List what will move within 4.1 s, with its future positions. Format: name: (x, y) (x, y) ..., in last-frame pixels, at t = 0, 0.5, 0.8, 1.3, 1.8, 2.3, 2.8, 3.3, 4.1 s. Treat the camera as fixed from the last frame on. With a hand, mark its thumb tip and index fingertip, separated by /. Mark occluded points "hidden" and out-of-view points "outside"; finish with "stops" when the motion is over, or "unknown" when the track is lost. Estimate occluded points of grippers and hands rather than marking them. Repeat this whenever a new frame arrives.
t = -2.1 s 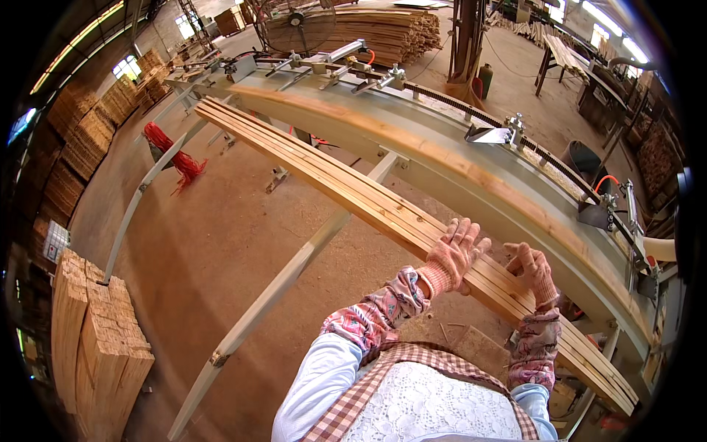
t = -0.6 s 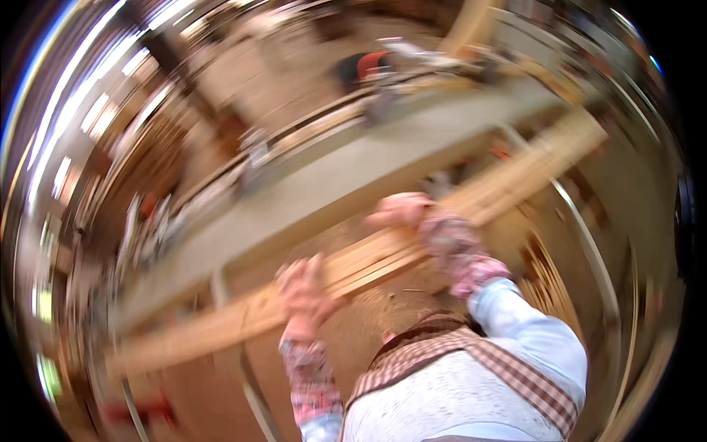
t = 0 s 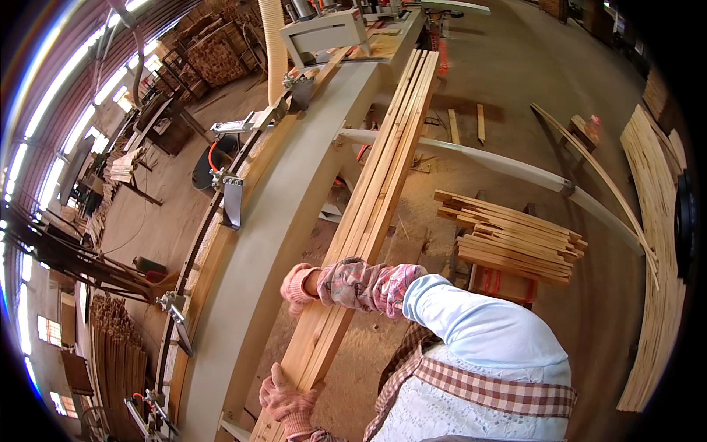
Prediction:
bundle of long wooden strips: (329, 315) (332, 320) (330, 323) (329, 323) (336, 313) (339, 326) (339, 326) (339, 326) (354, 266)
long wooden plank: (212, 271) (212, 271) (212, 271) (212, 271) (212, 271) (212, 271) (291, 288) (302, 319) hidden
left hand: (321, 387)/(276, 367) (284, 378)/(278, 379) (277, 364)/(278, 377) (290, 375)/(287, 367) (293, 362)/(288, 354) (297, 351)/(275, 335) (293, 350)/(255, 340) (279, 367)/(276, 358) (301, 365)/(299, 346)
right hand: (292, 313)/(299, 298) (308, 318)/(309, 308) (302, 316)/(305, 305) (305, 322)/(306, 312) (311, 322)/(310, 311) (298, 326)/(297, 315) (279, 335)/(280, 317) (270, 324)/(286, 317) (299, 335)/(302, 322)

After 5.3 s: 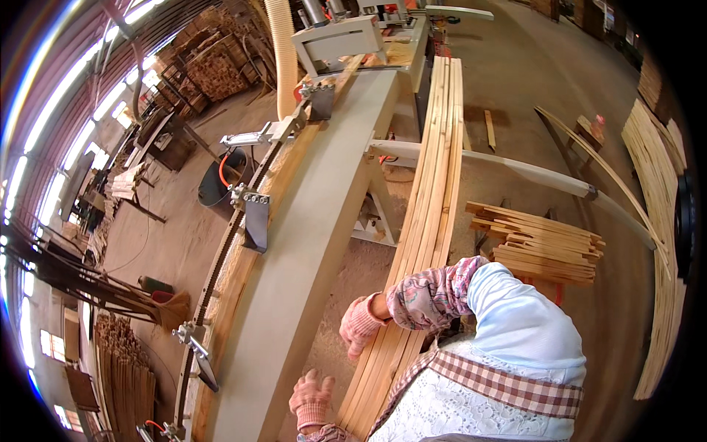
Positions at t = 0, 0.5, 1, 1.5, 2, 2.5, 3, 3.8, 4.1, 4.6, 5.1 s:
bundle of long wooden strips: (398, 337) (398, 337) (398, 337) (398, 337) (398, 337) (398, 337) (398, 337) (499, 308) (621, 213) stops
left hand: (332, 381)/(312, 373) (342, 372)/(320, 361) (332, 378)/(309, 368) (333, 394)/(328, 376) (329, 393)/(326, 377) (332, 393)/(326, 377) (324, 388)/(317, 369) (380, 390)/(335, 362) (401, 389)/(350, 372) (551, 319)/(537, 297) (589, 359)/(581, 345)
right hand: (354, 358)/(362, 343) (335, 334)/(342, 321) (356, 348)/(359, 338) (352, 351)/(352, 338) (348, 351)/(348, 337) (348, 350)/(348, 336) (322, 348)/(318, 339) (476, 400)/(456, 391) (514, 382)/(496, 371) (606, 321)/(598, 310) (655, 274)/(657, 266)

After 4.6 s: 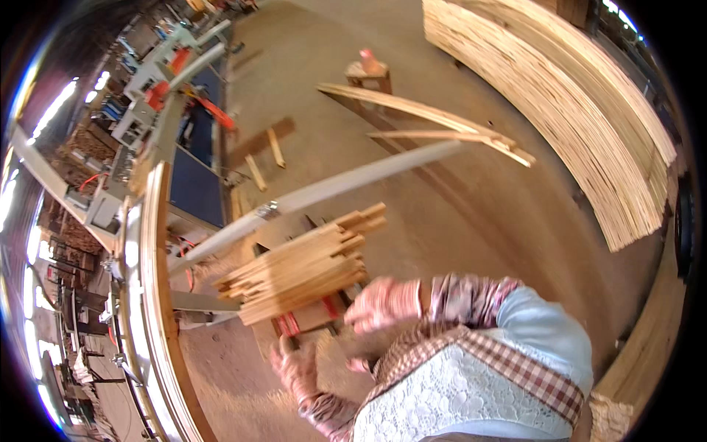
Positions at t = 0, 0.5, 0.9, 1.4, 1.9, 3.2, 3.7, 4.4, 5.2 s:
short finger-jointed wooden board: (431, 135) (431, 135) (436, 138) (418, 161) (398, 193) (401, 198) (413, 187) (374, 145) (344, 150)
left hand: (313, 346)/(281, 338) (421, 346)/(400, 336) (452, 340)/(434, 337) (438, 158)/(454, 160) (465, 217)/(459, 215) (443, 268)/(404, 262) (432, 268)/(406, 264) (429, 320)/(405, 329) (419, 239)/(380, 245)
right hand: (362, 335)/(349, 324) (486, 182)/(489, 165) (494, 131)/(492, 131) (462, 146)/(454, 152) (439, 158)/(430, 165) (344, 105)/(353, 90) (350, 108)/(360, 97) (348, 71)/(349, 65) (369, 157)/(358, 144)

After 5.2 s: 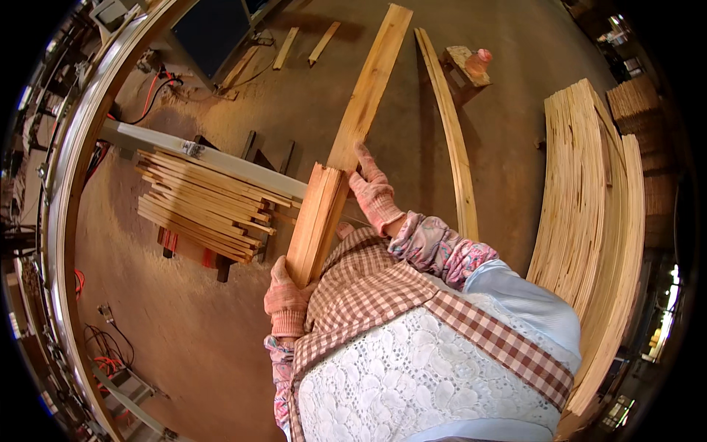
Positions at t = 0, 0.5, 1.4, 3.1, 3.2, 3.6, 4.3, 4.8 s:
short finger-jointed wooden board: (359, 116) (353, 150) (351, 192) (305, 131) (284, 164) (248, 240) (219, 229) (213, 223)
left hand: (317, 284)/(280, 257) (317, 286)/(283, 258) (290, 314)/(268, 289) (282, 331)/(248, 334) (282, 328)/(248, 335) (281, 314)/(245, 321) (282, 287)/(249, 274) (249, 251)/(235, 230)
right hand: (350, 172)/(357, 145) (383, 46)/(395, 47) (421, 94)/(423, 80) (355, 54)/(284, 78) (315, 109)/(260, 131) (266, 246)/(239, 230) (205, 211)/(197, 205) (168, 177)/(174, 177)

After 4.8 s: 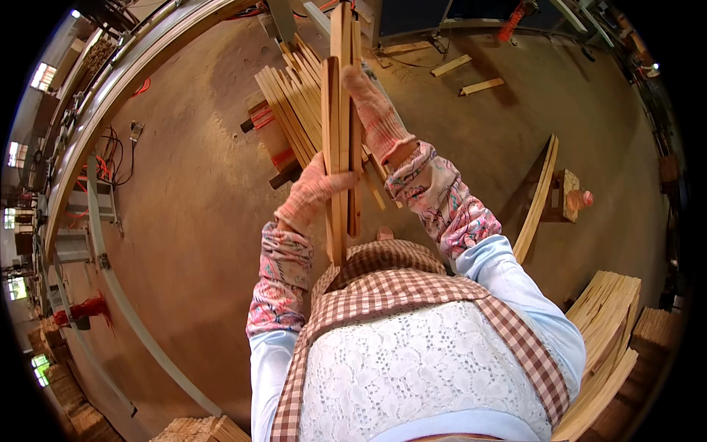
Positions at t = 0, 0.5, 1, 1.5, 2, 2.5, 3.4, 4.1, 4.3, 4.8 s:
short finger-jointed wooden board: (345, 133) (329, 147) (265, 148) (282, 139) hidden hidden hidden hidden hidden hidden
long finger-jointed wooden board: (538, 201) (538, 201) (538, 201) (538, 201) (538, 201) (538, 201) (540, 221) (464, 160) (488, 153) (444, 164)
left hand: (357, 176)/(349, 154) (348, 144)/(313, 131) (273, 150)/(259, 149) (293, 136)/(281, 144) (275, 147)/(275, 152) (306, 177)/(289, 168) (414, 228)/(426, 220) (357, 213)/(354, 170) (378, 212)/(381, 166) (245, 286)/(240, 236)
right hand: (350, 69)/(341, 74) (330, 114)/(324, 92) (304, 109)/(297, 109) (372, 170)/(366, 178) (384, 172)/(385, 169) (492, 293)/(511, 298) (498, 208)/(502, 202) (415, 191)/(411, 173) (471, 170)/(467, 166) (482, 146)/(486, 161)

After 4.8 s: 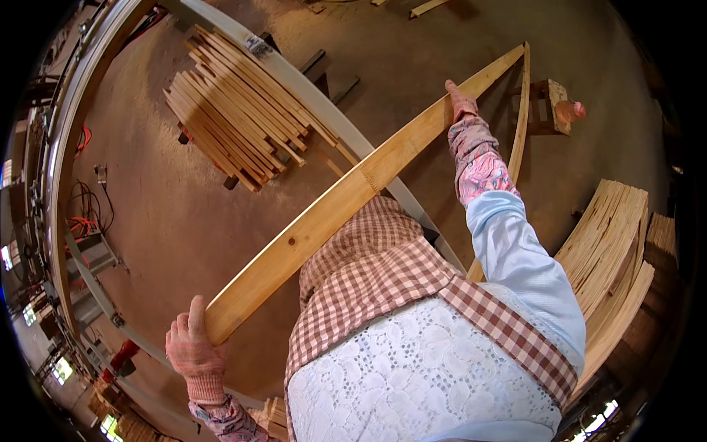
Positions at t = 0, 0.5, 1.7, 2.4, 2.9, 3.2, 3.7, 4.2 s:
long finger-jointed wooden board: (373, 175) (385, 169) (408, 130) (435, 106) (406, 150) (410, 165) (426, 153) (473, 98)
left hand: (225, 330)/(199, 296) (268, 330)/(237, 293) (151, 338)/(120, 318) (330, 200)/(306, 164) (253, 311)/(220, 272) (271, 295)/(254, 274) (261, 264)/(256, 253) (205, 305)/(186, 303)
right hand: (449, 82)/(458, 95) (443, 87)/(454, 98) (433, 112)/(436, 104) (421, 117)/(405, 118) (476, 96)/(483, 78) (493, 82)/(497, 80) (487, 84)/(492, 74) (502, 83)/(492, 87)

